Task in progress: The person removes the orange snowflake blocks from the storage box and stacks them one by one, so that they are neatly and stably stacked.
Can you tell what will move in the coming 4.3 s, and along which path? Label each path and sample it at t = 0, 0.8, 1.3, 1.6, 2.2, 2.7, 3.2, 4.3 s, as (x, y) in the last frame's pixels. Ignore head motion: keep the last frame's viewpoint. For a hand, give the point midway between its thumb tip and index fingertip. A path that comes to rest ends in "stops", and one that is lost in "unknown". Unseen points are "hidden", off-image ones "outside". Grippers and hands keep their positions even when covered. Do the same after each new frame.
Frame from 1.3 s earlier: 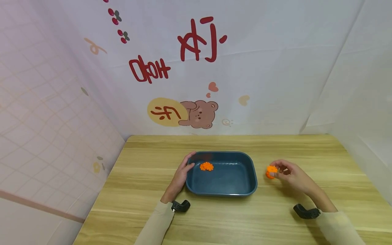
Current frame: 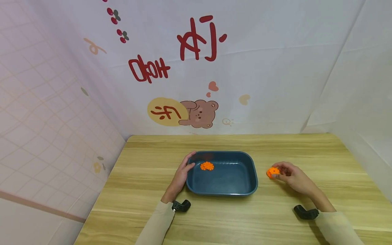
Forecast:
right hand: (275, 174) (272, 174) (272, 174) (272, 175) (273, 173) (256, 153) (218, 157) (211, 169)

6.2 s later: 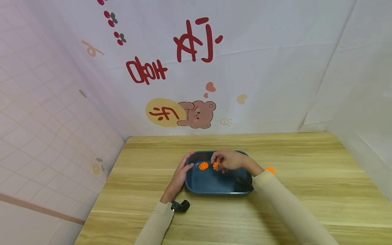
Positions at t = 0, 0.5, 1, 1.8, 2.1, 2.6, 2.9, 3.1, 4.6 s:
orange snowflake block: (216, 165) (224, 163) (239, 161) (270, 160) (270, 165) (270, 169) (270, 170) stops
right hand: (215, 169) (224, 165) (239, 163) (270, 163) (271, 168) (271, 172) (271, 173) (270, 173) (265, 165)

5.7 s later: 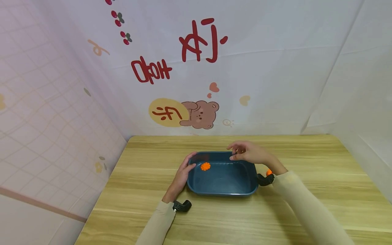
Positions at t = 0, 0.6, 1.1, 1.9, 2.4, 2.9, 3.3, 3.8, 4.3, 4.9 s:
orange snowflake block: (206, 166) (206, 166) (206, 166) (208, 168) (208, 167) (209, 167) (208, 166) (211, 164) (217, 158) (227, 154)
right hand: (229, 155) (209, 160) (205, 166) (208, 171) (208, 171) (208, 170) (209, 169) (210, 167) (215, 161) (225, 156)

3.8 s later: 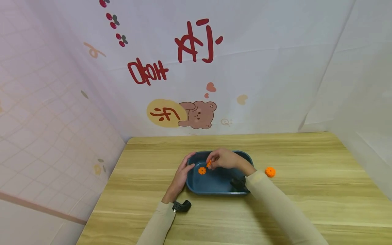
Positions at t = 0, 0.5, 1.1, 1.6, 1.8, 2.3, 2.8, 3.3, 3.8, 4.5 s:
orange snowflake block: (209, 164) (215, 158) (225, 153) (237, 151) (243, 151) (258, 154) (268, 160) (271, 164) (271, 168) (271, 169)
right hand: (208, 167) (213, 161) (223, 156) (234, 153) (241, 153) (258, 157) (268, 161) (271, 166) (271, 170) (270, 171)

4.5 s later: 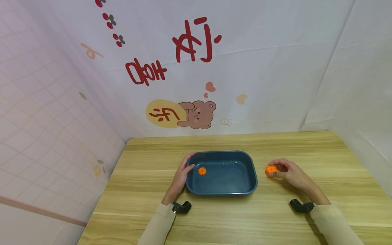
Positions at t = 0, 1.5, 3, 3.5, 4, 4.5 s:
right hand: (271, 171) (272, 172) (214, 160) (204, 171) (202, 173) (203, 174)

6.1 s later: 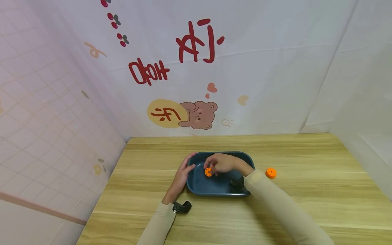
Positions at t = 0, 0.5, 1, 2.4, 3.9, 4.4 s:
orange snowflake block: (208, 172) (215, 165) (226, 161) (258, 158) (272, 169) (272, 170)
right hand: (208, 172) (213, 167) (225, 162) (259, 160) (274, 171) (274, 173)

